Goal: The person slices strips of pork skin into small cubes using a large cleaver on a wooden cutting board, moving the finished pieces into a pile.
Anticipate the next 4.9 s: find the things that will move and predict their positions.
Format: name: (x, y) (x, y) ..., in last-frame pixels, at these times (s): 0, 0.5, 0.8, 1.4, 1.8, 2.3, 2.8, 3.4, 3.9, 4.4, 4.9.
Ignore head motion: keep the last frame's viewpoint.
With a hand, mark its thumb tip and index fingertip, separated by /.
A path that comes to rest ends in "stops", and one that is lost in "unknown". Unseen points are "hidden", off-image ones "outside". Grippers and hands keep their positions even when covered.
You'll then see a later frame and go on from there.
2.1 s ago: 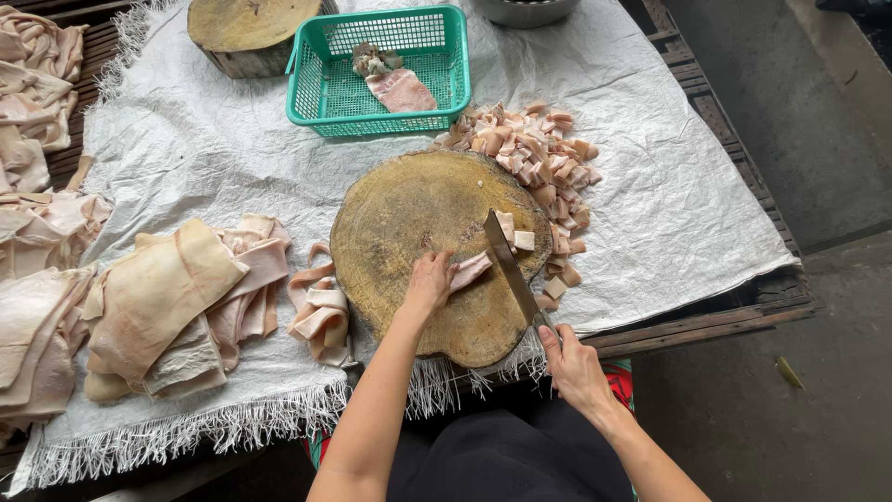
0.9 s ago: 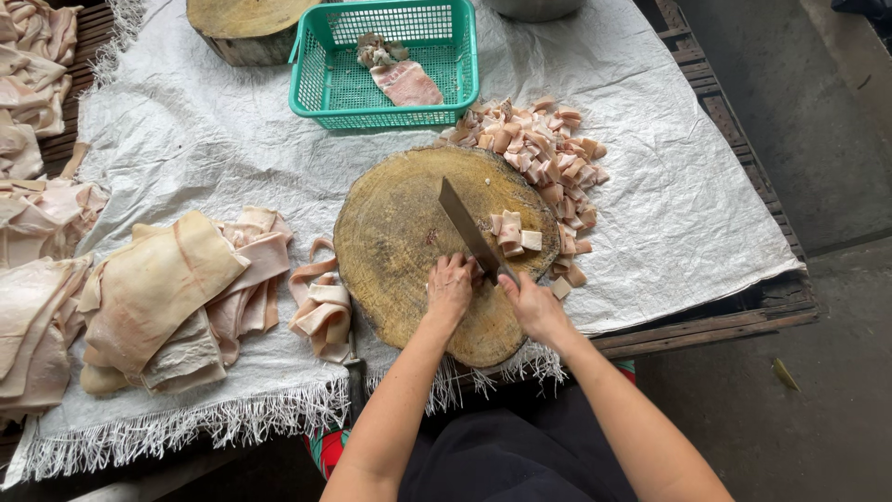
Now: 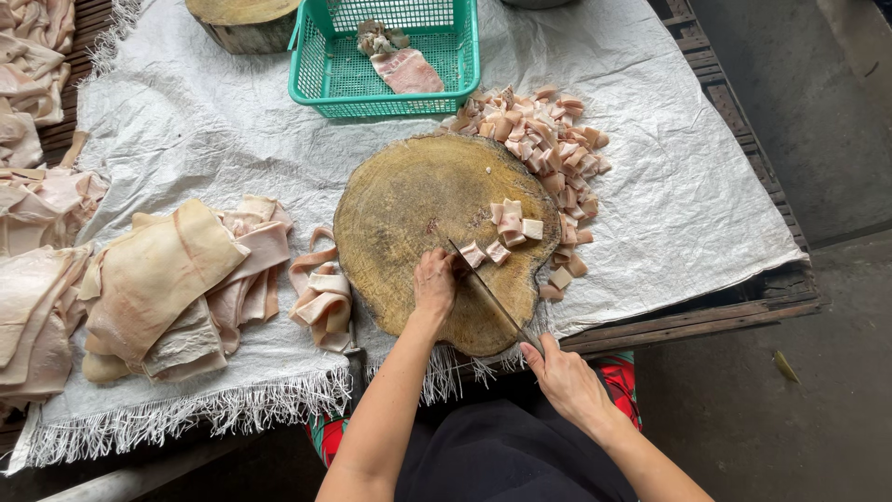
large steel cleaver: (489, 294) (451, 246) (467, 237) (475, 312) (451, 277) (424, 239) (546, 237) (483, 250) (496, 250) stops
long pork skin strip: (326, 289) (326, 289) (326, 289) (326, 289) (326, 289) (326, 289) (326, 289) (313, 290) (320, 294) (290, 263) (410, 258)
left hand: (452, 260)/(448, 260) (446, 268)/(452, 256) (439, 272)/(429, 246) (431, 267)/(429, 273) (429, 277)/(434, 263) (445, 283)/(434, 270) (490, 264)/(466, 232) (334, 269)/(332, 255) (336, 321)/(313, 302) (289, 260)/(290, 253) (465, 259)/(429, 246)
right hand: (527, 346)/(545, 350) (482, 292)/(501, 300) (501, 272)/(506, 289) (513, 359)/(528, 359) (484, 324)/(502, 328) (460, 286)/(472, 297) (556, 279)/(565, 290) (512, 297)/(520, 315) (522, 296)/(530, 310) (519, 295)/(533, 302) (520, 293)/(532, 293)

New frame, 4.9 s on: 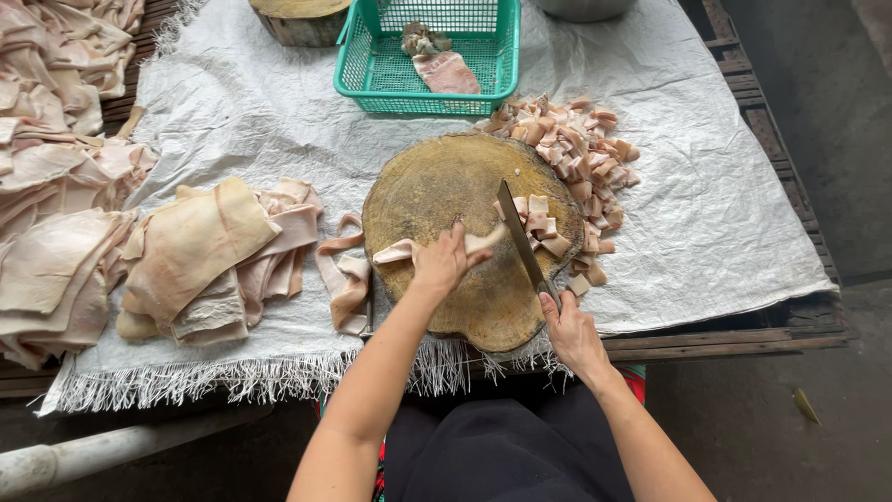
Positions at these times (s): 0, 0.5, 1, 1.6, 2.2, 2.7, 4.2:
large steel cleaver: (523, 245) (524, 246) (532, 242) (508, 259) (505, 241) (515, 257) (491, 280)
long pork skin strip: (438, 248) (437, 268) (463, 265) (461, 275) (436, 276) (434, 271) (421, 281)
left hand: (491, 255)/(456, 239) (438, 270)/(432, 265) (463, 270)/(441, 275) (409, 271)/(402, 278) (402, 287)/(398, 295) (486, 257)/(478, 237) (455, 253)/(461, 243)
right hand: (543, 293)/(554, 295) (543, 292)/(556, 295) (555, 299)/(557, 296) (533, 309)/(546, 314) (532, 286)/(544, 302) (542, 306)/(551, 318) (521, 330)/(535, 338)

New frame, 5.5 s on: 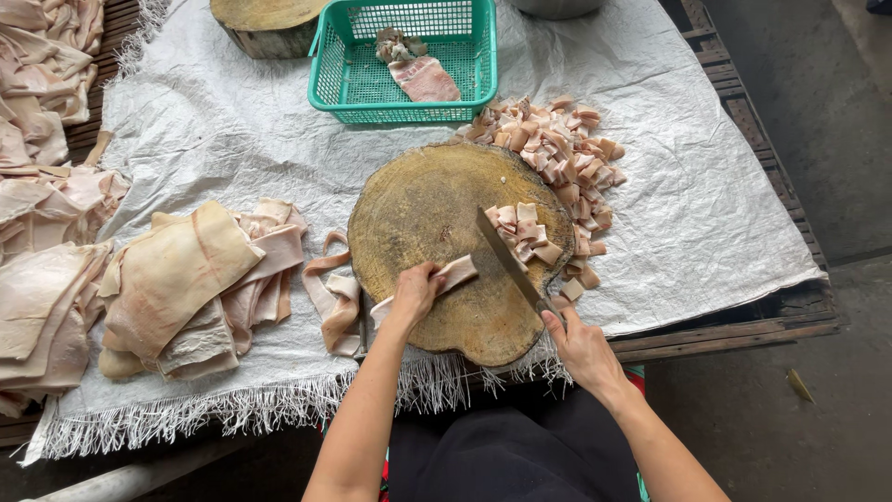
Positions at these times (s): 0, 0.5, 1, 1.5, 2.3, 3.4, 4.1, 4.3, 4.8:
large steel cleaver: (511, 268) (513, 257) (498, 266) (489, 227) (482, 275) (503, 280) (474, 249) (469, 237) (496, 272)
long pork skin strip: (425, 290) (434, 281) (426, 293) (427, 286) (421, 296) (440, 279) (434, 286) (433, 285) (446, 270)
left hand: (442, 278)/(439, 271) (488, 264)/(478, 243) (472, 259)/(478, 249) (476, 272)/(464, 237) (457, 265)/(461, 255) (463, 253)/(464, 249) (469, 259)/(470, 248) (464, 264)/(468, 249) (457, 257)/(459, 248)
right hand: (547, 313)/(554, 302) (544, 311)/(551, 321) (526, 317)/(540, 320) (519, 270)/(525, 291) (507, 321)/(525, 326) (535, 330)/(548, 339) (502, 297)/(521, 309) (498, 274)/(511, 293) (531, 322)/(541, 330)

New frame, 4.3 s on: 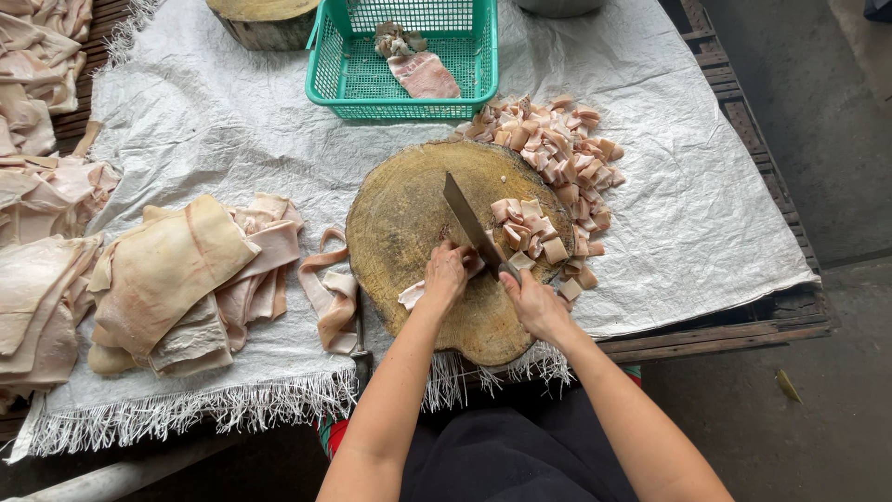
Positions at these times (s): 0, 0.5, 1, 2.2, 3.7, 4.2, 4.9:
large steel cleaver: (477, 234) (504, 272) (491, 274) (500, 281) (498, 296) (458, 252) (490, 284)
long pork skin strip: (438, 282) (451, 267) (444, 274) (463, 261) (459, 268) stops
left hand: (470, 261)/(474, 247) (463, 254)/(465, 245) (460, 250)/(462, 250) (463, 254)/(462, 251) (454, 255)/(451, 257) (455, 263)/(451, 261) (459, 283)/(451, 263)
right hand: (506, 273)/(518, 292) (540, 323)/(549, 330) (516, 324)/(533, 324) (538, 335)/(550, 344) (536, 347)/(552, 352) (490, 294)/(509, 300) (531, 335)/(538, 341)

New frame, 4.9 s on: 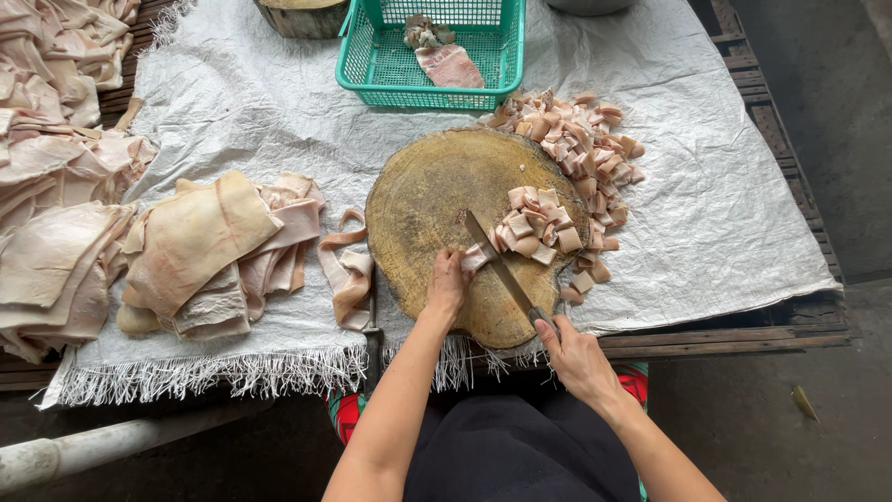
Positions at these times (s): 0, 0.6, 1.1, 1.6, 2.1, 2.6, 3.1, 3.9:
large steel cleaver: (503, 271) (474, 270) (472, 241) (579, 220) (593, 199) (610, 130) (595, 159) (567, 200)
bunch of pork skin cubes: (537, 224) (537, 224) (537, 224) (537, 224) (555, 185) (569, 117) (572, 130) (572, 130)
left hand: (472, 272)/(465, 251) (450, 261)/(459, 255) (464, 271)/(464, 254) (532, 277)/(490, 222) (557, 226)/(536, 166) (564, 128)/(560, 74) (510, 228)/(500, 226) (449, 180)/(451, 170)
right hand: (541, 321)/(548, 330) (504, 316)/(523, 320) (504, 280)/(516, 299) (595, 277)/(601, 287) (598, 252)/(591, 267) (617, 169)/(600, 194) (613, 199)/(602, 228) (588, 250)/(582, 272)

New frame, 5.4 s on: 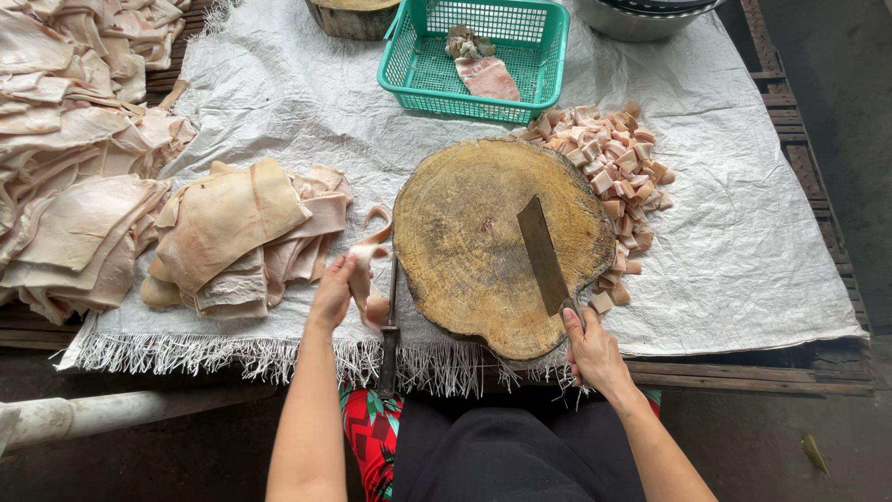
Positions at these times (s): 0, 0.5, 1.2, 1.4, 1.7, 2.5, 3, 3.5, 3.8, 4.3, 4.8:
large steel cleaver: (546, 265) (569, 268) (583, 268) (567, 278) (565, 274) (547, 212) (543, 266) (544, 261) (531, 228) (558, 253) (544, 284)
long pork skin strip: (362, 268) (398, 224) (488, 259) (490, 259) (488, 260) (473, 266) (466, 273) (466, 274) (465, 272) (491, 265) (472, 273)
left hand: (352, 257)/(365, 257) (388, 222)/(392, 226) (450, 273)/(438, 266) (427, 278)/(423, 263) (506, 260)/(504, 230) (534, 260)/(539, 235) (516, 258)/(521, 245) (514, 253)/(524, 244) (519, 265)/(525, 243) (510, 260)/(508, 246) (505, 242)/(512, 240)
right hand: (566, 310)/(568, 321) (588, 318)/(589, 327) (599, 330)/(600, 348) (584, 336)/(594, 345) (582, 331)/(595, 340) (563, 259)/(571, 279) (569, 326)/(579, 338) (558, 313)/(571, 325) (545, 279)/(560, 294) (581, 312)/(583, 312) (566, 338)/(585, 345)

